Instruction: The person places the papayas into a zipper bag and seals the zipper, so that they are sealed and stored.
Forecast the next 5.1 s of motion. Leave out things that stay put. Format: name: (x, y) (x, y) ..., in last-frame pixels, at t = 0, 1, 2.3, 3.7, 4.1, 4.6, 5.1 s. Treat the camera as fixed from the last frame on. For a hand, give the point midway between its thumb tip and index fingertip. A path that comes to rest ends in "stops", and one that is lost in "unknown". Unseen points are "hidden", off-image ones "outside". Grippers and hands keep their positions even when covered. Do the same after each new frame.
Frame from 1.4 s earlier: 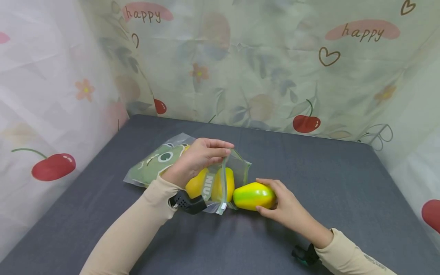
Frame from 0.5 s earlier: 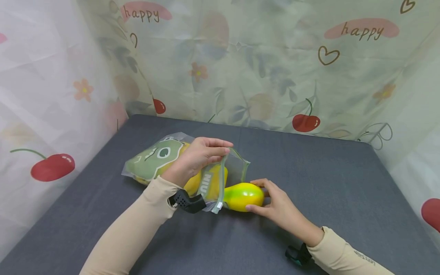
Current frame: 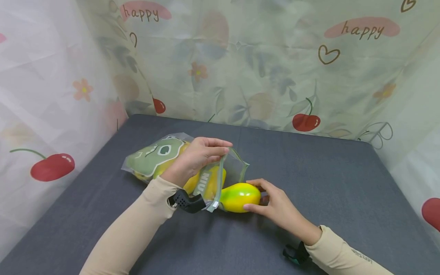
yellow-green papaya: (240, 198) (230, 191) (215, 183) (206, 186) stops
right hand: (243, 192) (236, 186) (234, 184) (228, 191) (229, 191) (239, 187) (236, 197)

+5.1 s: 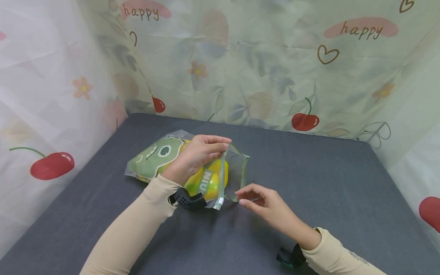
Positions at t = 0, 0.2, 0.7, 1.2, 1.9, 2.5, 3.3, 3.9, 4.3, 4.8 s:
clear zipper bag with green cartoon print: (185, 166) (185, 166) (186, 166) (187, 166) (189, 164) (190, 164) (191, 163) (190, 159) (190, 159) (195, 161)
yellow-green papaya: (203, 184) (203, 184) (203, 184) (203, 184) (203, 184) (203, 184) (203, 184) (214, 174) (214, 172) (215, 176)
left hand: (230, 144) (229, 144) (230, 144) (229, 145) (227, 192) (223, 207) (227, 196) (233, 188) (234, 187) (237, 196)
right hand: (236, 196) (229, 204) (221, 201) (223, 200) (228, 199) (229, 198) (231, 196) (235, 183) (235, 172) (245, 155)

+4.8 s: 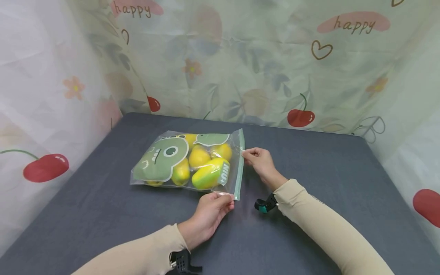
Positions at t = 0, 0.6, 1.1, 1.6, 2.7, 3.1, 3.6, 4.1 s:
clear zipper bag with green cartoon print: (191, 160) (198, 162) (201, 162) (200, 166) (202, 166) (208, 168) (223, 170) (231, 172)
yellow-green papaya: (211, 174) (216, 176) (218, 178) (221, 185) (221, 185) (229, 185) (247, 187) (253, 189)
left hand: (234, 194) (238, 200) (239, 202) (237, 219) (150, 129) (157, 139) (165, 146) (167, 149)
right hand: (241, 153) (252, 142) (254, 141) (254, 141) (253, 161) (259, 162) (273, 163) (280, 164)

